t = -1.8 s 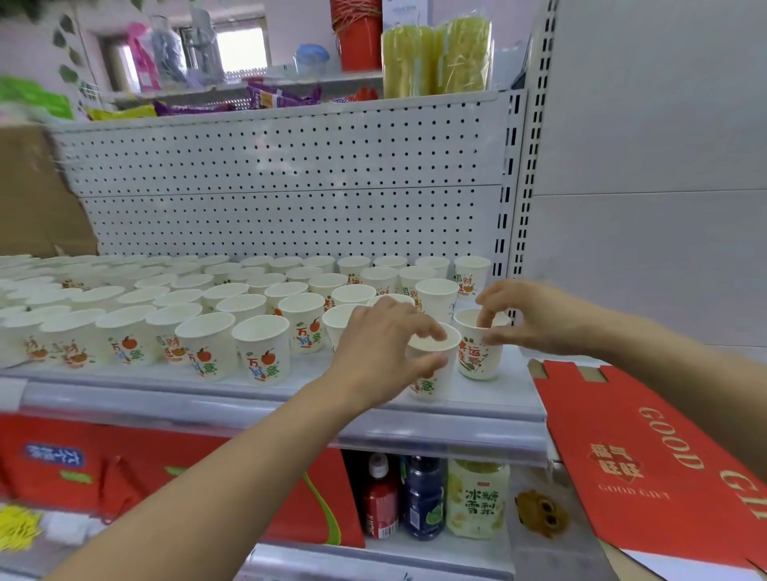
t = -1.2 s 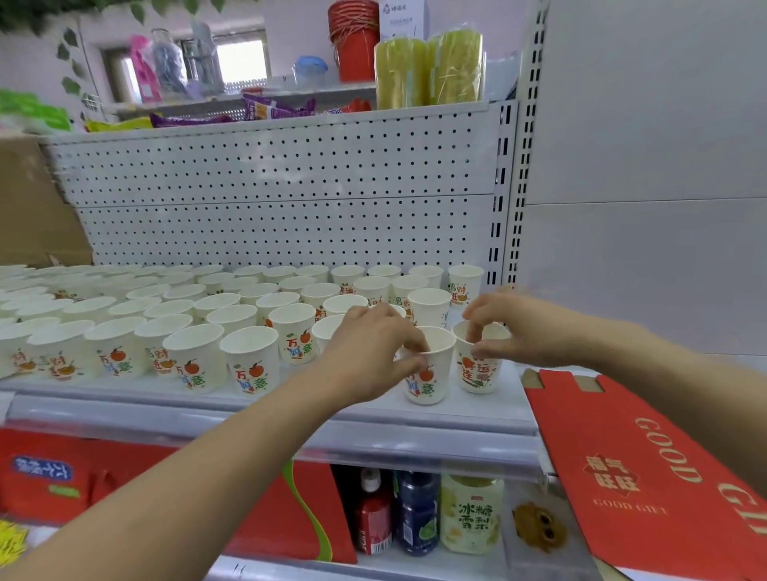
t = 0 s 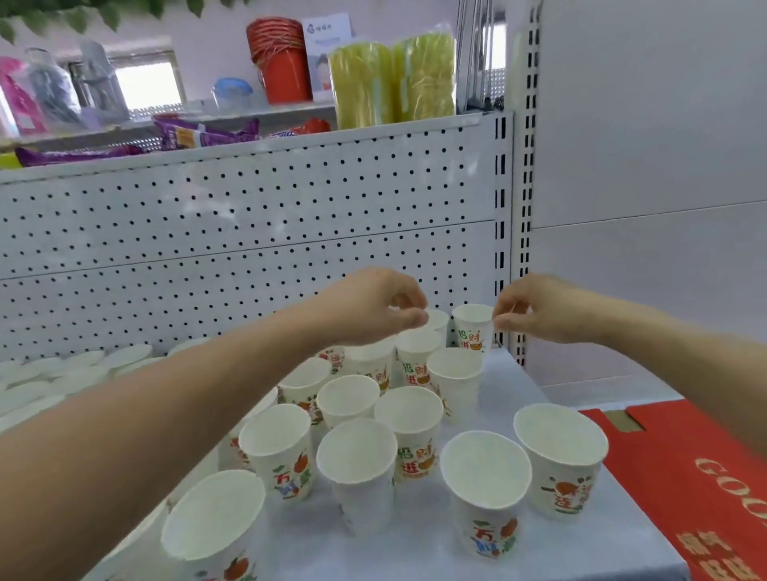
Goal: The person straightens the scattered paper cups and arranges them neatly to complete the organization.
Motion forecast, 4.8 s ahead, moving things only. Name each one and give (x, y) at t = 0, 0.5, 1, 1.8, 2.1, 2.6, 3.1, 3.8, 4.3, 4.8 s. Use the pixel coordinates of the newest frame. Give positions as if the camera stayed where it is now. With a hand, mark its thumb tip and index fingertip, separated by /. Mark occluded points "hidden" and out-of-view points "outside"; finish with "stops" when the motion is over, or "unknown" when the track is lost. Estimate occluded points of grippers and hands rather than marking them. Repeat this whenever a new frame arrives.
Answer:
white paper cup with colorful lettering: (378, 328) (378, 328) (378, 328) (378, 328) (378, 328) (378, 328) (377, 327) (394, 333) stops
left hand: (429, 313)/(426, 309) (388, 309)/(418, 316) (430, 324)/(431, 329) (434, 326)/(433, 326) (436, 324)/(436, 324) (415, 287)/(419, 281) (356, 330)/(373, 325) (385, 332)/(391, 323) (385, 330)/(389, 326) (324, 337)/(327, 329)
right hand: (491, 322)/(497, 328) (482, 322)/(474, 312) (484, 325)/(486, 323) (479, 324)/(478, 320) (471, 317)/(473, 317) (471, 305)/(466, 301) (411, 325)/(405, 330) (432, 313)/(427, 308) (433, 313)/(423, 315) (397, 323)/(391, 321)

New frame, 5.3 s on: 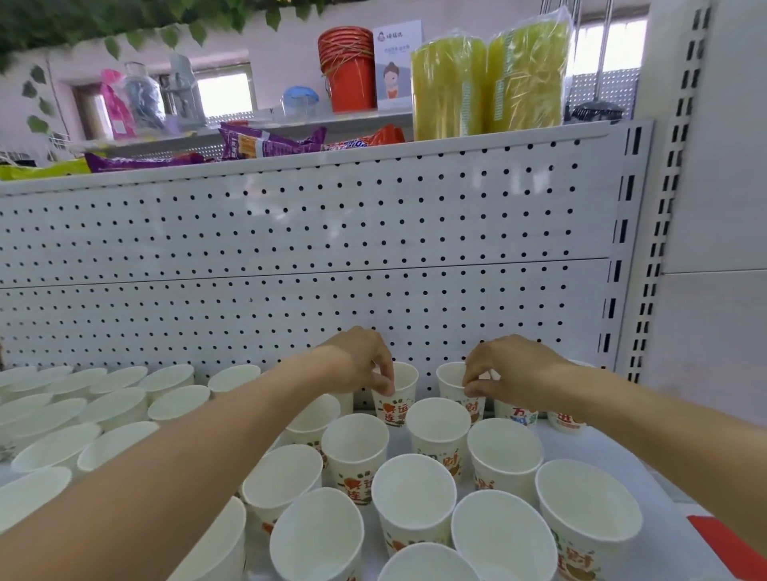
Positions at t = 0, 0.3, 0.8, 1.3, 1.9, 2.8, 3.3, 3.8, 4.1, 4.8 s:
white paper cup with red lettering: (394, 393) (409, 391) (415, 387) (413, 389) (411, 385) (406, 379) stops
white paper cup with green and red lettering: (586, 521) (586, 521) (586, 521) (586, 521) (586, 521) (635, 491) (638, 467) (630, 459) (623, 456) (633, 454)
white paper cup with green and red lettering: (505, 455) (505, 455) (505, 455) (505, 455) (505, 455) (528, 453) (531, 454) (540, 448) (540, 447) (537, 442)
white paper cup with green and red lettering: (437, 432) (437, 432) (437, 432) (437, 432) (439, 437) (445, 458) stops
left hand: (393, 388)/(392, 385) (404, 388)/(405, 386) (414, 383)/(417, 369) (399, 391)/(403, 385) (459, 421)/(462, 414) (522, 449)/(518, 438) (555, 449)/(525, 396) (584, 435)/(523, 382) stops
right hand: (460, 385)/(460, 384) (462, 387)/(463, 387) (466, 388)/(459, 374) (467, 386)/(468, 384) (505, 414)/(497, 412) (593, 431)/(587, 410) (603, 462)/(594, 385) (601, 443)/(597, 385) (607, 440)/(618, 428) (614, 438)/(623, 441)

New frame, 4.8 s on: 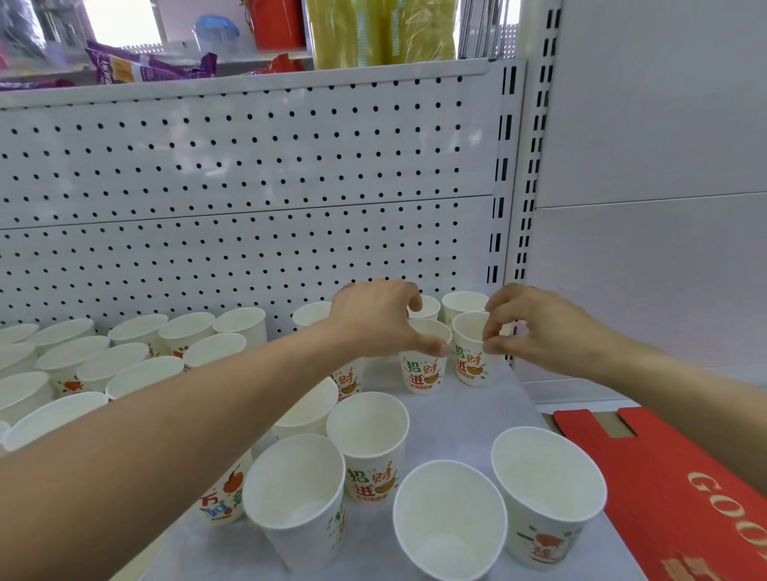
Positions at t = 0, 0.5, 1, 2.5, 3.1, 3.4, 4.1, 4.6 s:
white paper cup with apple print: (449, 525) (449, 525) (449, 525) (449, 525) (449, 525) (434, 511) (498, 398) (498, 393)
white paper cup with green and red lettering: (346, 379) (346, 379) (346, 379) (361, 360) stops
white paper cup with green and red lettering: (369, 444) (369, 444) (369, 444) (369, 444) (373, 448) (379, 442) (404, 421) (428, 406)
left hand: (452, 343)/(418, 305) (450, 349)/(419, 308) (447, 343)/(415, 305) (378, 349)/(351, 328) (384, 471)/(390, 392) (387, 461)/(390, 387) (416, 424)/(430, 348) (445, 408)/(430, 354)
right hand: (479, 346)/(486, 347) (478, 339)/(484, 316) (476, 344)/(481, 317) (400, 344)/(422, 323) outside/(370, 455) (411, 572)/(380, 454) (485, 391)/(487, 336) (495, 393)/(492, 342)

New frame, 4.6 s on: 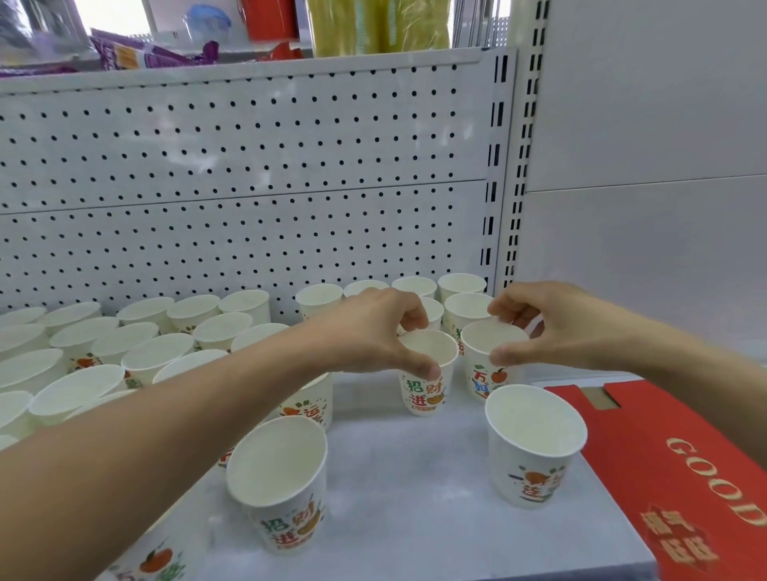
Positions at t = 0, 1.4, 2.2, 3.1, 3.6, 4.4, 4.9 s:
white paper cup with red lettering: (533, 443) (527, 452) (514, 439) (527, 437) (547, 433) (537, 416) (537, 410)
white paper cup with green and red lettering: (427, 371) (446, 372) stops
white paper cup with green and red lettering: (280, 482) (281, 499) (367, 383) stops
white paper cup with red lettering: (307, 400) (307, 400) (307, 400) (301, 392) (318, 425) (458, 427) (461, 422)
left hand: (443, 372)/(428, 325) (331, 485)/(333, 374) (382, 385)/(388, 326) (312, 401)/(310, 342) (332, 446)/(340, 368) (482, 443)/(458, 366) (486, 430)/(451, 368)
right hand: (489, 358)/(485, 313) (526, 497)/(474, 405) (504, 457)/(475, 387) (521, 456)/(500, 381) (535, 441)/(520, 355) (526, 425)/(522, 340) (536, 423)/(527, 358)

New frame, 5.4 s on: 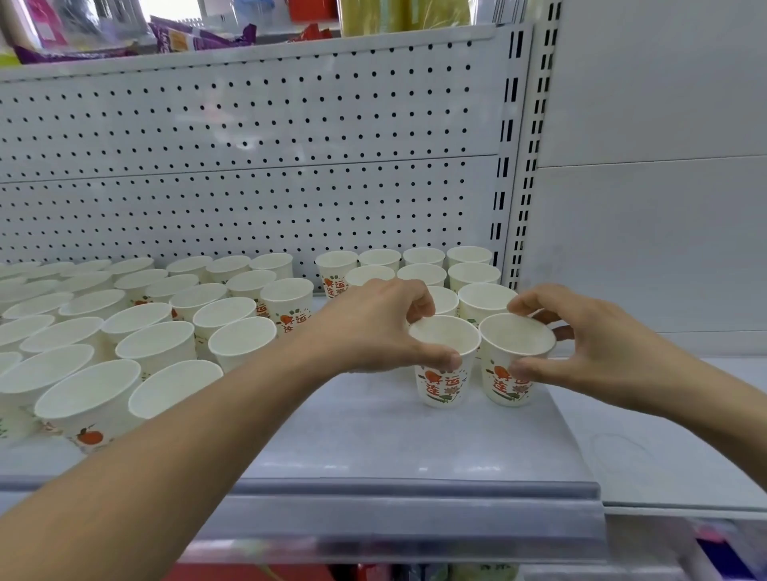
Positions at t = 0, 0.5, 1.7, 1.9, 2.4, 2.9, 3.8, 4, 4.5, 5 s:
white paper cup with red lettering: (514, 359) (510, 338) stops
white paper cup with red lettering: (443, 361) hidden (429, 349) stops
white paper cup with apple print: (242, 339) (242, 339) (526, 429) (537, 433) (545, 426) (544, 424) (527, 446) stops
white paper cup with apple print: (173, 386) hidden (410, 415) (441, 419) (437, 416) (450, 413) (450, 422) stops
white paper cup with red lettering: (286, 302) (286, 302) (286, 302) (286, 302) (286, 302) (286, 302) (286, 302) (284, 310) (323, 346) (360, 371)
white paper cup with red lettering: (224, 315) (224, 315) (224, 315) (224, 315) (224, 315) (224, 315) (224, 315) (225, 333) (251, 379) (274, 401)
left hand: (465, 359)/(434, 312) (304, 333)/(303, 306) (396, 417)/(390, 414) (435, 419)/(425, 411) (464, 459)/(411, 341) (484, 448)/(417, 341) (206, 335)/(212, 316) (220, 327)/(228, 316) (245, 368)/(249, 363) (266, 393)/(271, 390)
right hand: (508, 371)/(506, 312) (378, 333)/(374, 311) (562, 442)/(562, 434) (563, 448)/(568, 441) (517, 447)/(565, 337) (515, 445)/(567, 338) (285, 299)/(273, 277) (283, 305)/(281, 300) (318, 347)/(320, 350) (345, 378)/(360, 367)

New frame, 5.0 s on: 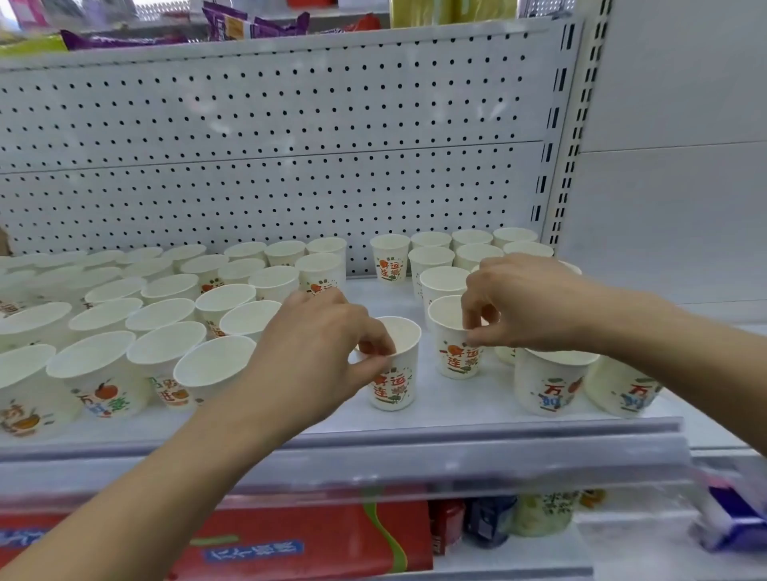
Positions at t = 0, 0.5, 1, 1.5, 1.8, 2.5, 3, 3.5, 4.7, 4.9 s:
white paper cup with apple print: (554, 380) (554, 380) (557, 367) (566, 371) (572, 371) hidden hidden hidden hidden hidden
white paper cup with red lettering: (457, 337) (461, 319) stops
white paper cup with red lettering: (391, 363) (457, 375) (462, 373) (475, 373) (479, 372) (479, 372) hidden hidden hidden hidden
white paper cup with red lettering: (318, 272) (318, 272) (318, 272) (318, 272) (318, 272) (318, 272) (318, 272) (337, 299) (345, 305) (345, 305)
white paper cup with green and red lettering: (327, 247) (327, 247) (327, 247) (327, 247) (327, 247) (327, 247) (325, 246) (344, 253) stops
white paper cup with red lettering: (284, 253) (284, 253) (284, 253) (284, 253) (284, 253) (284, 253) (283, 255) hidden (308, 257) (308, 257)
left hand: (402, 352)/(399, 351) (480, 399)/(468, 320) (494, 411)/(452, 301) (519, 415)/(470, 310) (498, 355)/(464, 325) (296, 242)/(303, 241) (291, 251)/(291, 245) (328, 255)/(335, 259) (304, 255)/(307, 255) (305, 255)/(309, 254)
right hand: (458, 340)/(466, 330) (519, 329)/(491, 289) (553, 390)/(510, 301) (559, 389)/(513, 302) (557, 349)/(511, 290) (335, 233)/(334, 236) (334, 246)/(336, 247) (343, 246)/(346, 244) (338, 254)/(344, 246) (342, 249)/(347, 248)

